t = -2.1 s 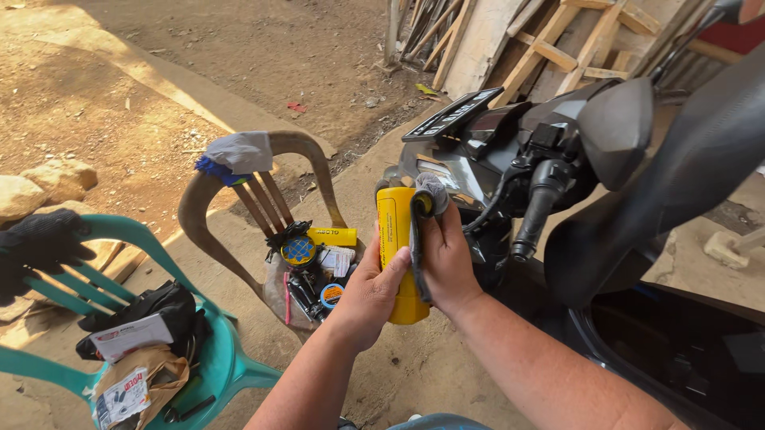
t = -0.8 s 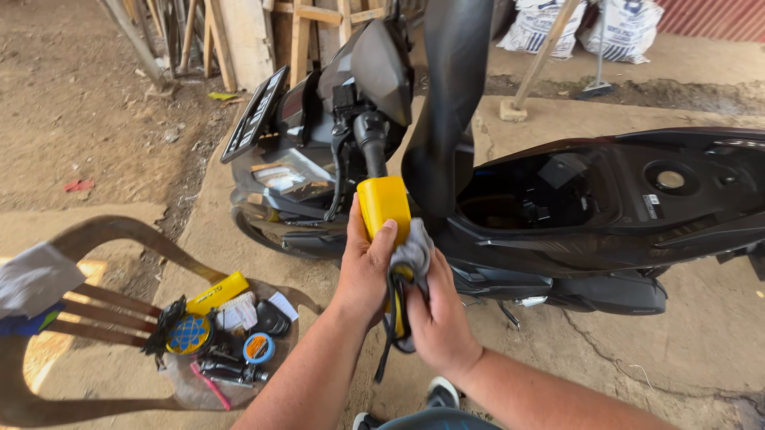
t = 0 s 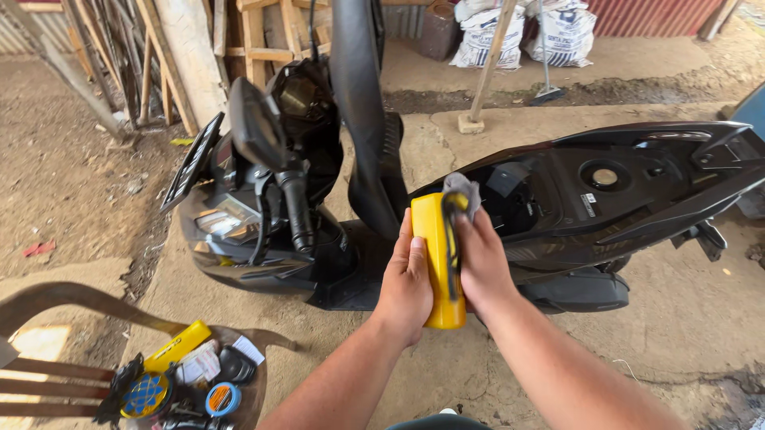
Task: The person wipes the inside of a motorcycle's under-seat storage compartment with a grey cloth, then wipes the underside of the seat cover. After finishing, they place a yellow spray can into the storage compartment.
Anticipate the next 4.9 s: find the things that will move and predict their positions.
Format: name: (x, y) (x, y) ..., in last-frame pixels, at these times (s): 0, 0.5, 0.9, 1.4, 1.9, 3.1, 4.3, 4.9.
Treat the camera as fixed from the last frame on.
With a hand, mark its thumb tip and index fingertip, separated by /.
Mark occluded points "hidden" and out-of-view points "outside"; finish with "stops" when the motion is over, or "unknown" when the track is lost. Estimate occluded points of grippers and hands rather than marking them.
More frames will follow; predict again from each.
yellow spray can: (436, 260) (473, 229) (519, 229) (551, 280) (558, 233) (585, 236) (600, 226) (594, 196)
grey cloth with yellow patch: (458, 215) (477, 265) (527, 242) (581, 260) (582, 222) (626, 254) (644, 249) (656, 210)
left hand: (417, 240)/(415, 209) (474, 217)/(466, 202) (523, 240)/(524, 225) (563, 273)/(564, 264) (576, 224)/(568, 206) (568, 248)/(567, 218) (580, 245)/(575, 217) (581, 210)/(569, 191)
right hand: (458, 215)/(450, 193) (487, 275)/(497, 238) (548, 240)/(544, 217) (592, 222)/(576, 213) (595, 216)/(591, 201) (664, 229)/(654, 224) (671, 231)/(675, 225) (679, 193)/(686, 181)

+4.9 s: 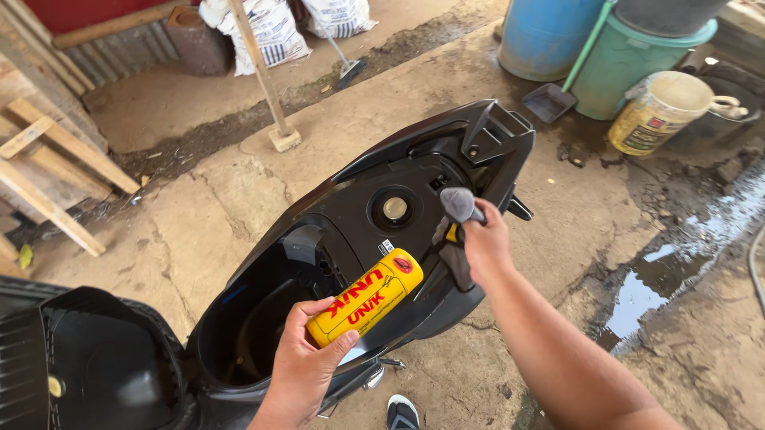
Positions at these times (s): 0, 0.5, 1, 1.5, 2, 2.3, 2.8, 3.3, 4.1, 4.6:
yellow spray can: (365, 300) (345, 280) (342, 276) (295, 297) (254, 320) (246, 315) (240, 286) (254, 281) (280, 291) (275, 292)
grey cloth with yellow patch: (458, 227) (436, 206) (459, 199) stops
left hand: (354, 334)/(336, 305) (337, 314)/(317, 289) (336, 313)/(315, 286) (293, 333)/(273, 307) (221, 348)/(218, 330) (218, 345)/(216, 326) (222, 318)/(213, 305) (241, 330)/(227, 317) (241, 329)/(208, 309) (240, 328)/(207, 309)
right hand: (462, 217)/(464, 199) (433, 229)/(424, 208) (410, 220)/(404, 213) (326, 257)/(320, 250) (289, 289)/(290, 273) (281, 290)/(288, 272) (266, 263)/(270, 255) (272, 261)/(286, 256) (290, 280)/(303, 274) (293, 279)/(303, 265)

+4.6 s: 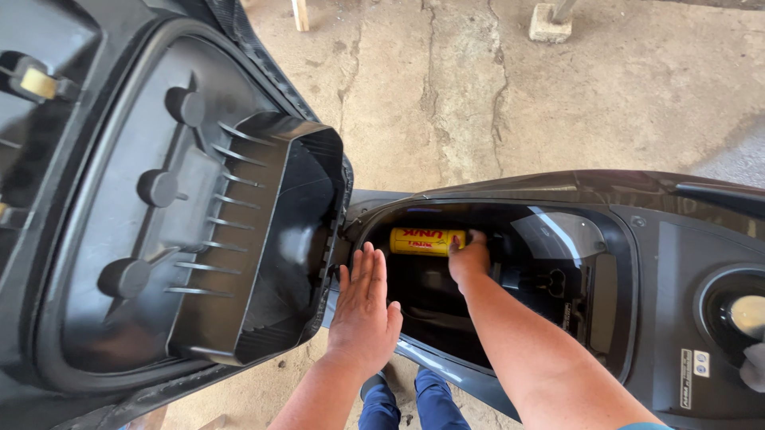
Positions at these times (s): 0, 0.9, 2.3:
left hand: (394, 303)/(375, 249) (387, 316)/(370, 260) outside/(335, 362)
right hand: (453, 241)/(472, 231) (445, 272)/(468, 253) (445, 380)/(471, 331)

